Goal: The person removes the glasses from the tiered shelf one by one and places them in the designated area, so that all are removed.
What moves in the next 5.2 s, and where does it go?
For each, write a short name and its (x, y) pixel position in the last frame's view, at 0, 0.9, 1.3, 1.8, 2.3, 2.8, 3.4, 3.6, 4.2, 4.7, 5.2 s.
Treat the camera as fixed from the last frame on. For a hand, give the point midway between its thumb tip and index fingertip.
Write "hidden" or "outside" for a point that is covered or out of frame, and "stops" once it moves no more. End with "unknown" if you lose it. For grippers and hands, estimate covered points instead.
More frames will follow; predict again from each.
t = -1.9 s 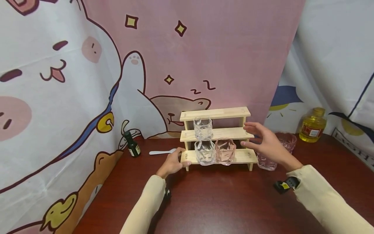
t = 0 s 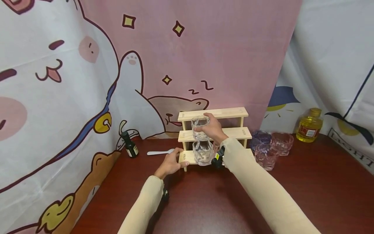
clear faceted glass: (200, 128) (202, 126) (207, 123) (216, 126) (234, 133) (261, 146) (293, 157) stops
right hand: (203, 121) (205, 119) (209, 116) (218, 118) (235, 124) (263, 136) (294, 148) (299, 150) stops

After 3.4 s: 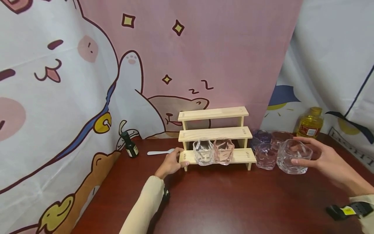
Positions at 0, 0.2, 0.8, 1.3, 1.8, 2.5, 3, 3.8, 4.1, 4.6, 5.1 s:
right hand: (295, 148) (300, 149) (301, 150) (299, 151) (299, 148) (297, 150) (295, 150) (297, 149) (291, 144) (260, 148) (244, 149)

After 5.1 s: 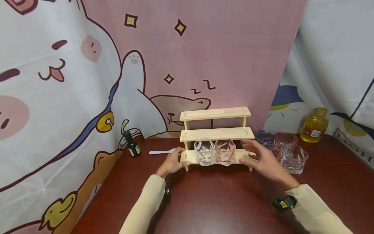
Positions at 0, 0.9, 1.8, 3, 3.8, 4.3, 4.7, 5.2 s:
pink faceted glass: (225, 152) (225, 152) (226, 151) (230, 154) (250, 165) (266, 175) (274, 179) (279, 180)
right hand: (246, 150) (235, 146) (228, 146) (229, 148) (247, 158) (265, 169) (272, 173) (278, 175)

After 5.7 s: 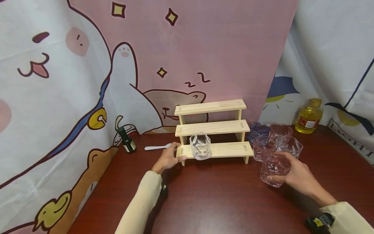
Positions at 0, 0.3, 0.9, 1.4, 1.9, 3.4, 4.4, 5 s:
right hand: (276, 166) (279, 164) (277, 164) (276, 164) (277, 163) (226, 155) (205, 143) (202, 141)

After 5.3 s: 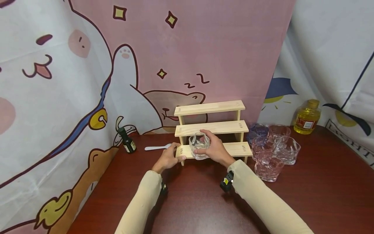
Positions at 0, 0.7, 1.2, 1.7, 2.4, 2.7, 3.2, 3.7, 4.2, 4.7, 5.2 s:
clear faceted glass: (200, 146) (206, 148) (218, 149) (231, 149) (261, 149) (278, 148) (301, 151) (309, 159) (305, 167) (301, 171) (299, 172)
right hand: (201, 141) (207, 142) (220, 142) (231, 141) (263, 141) (279, 139) (302, 141) (311, 150) (307, 158) (302, 163) (301, 163)

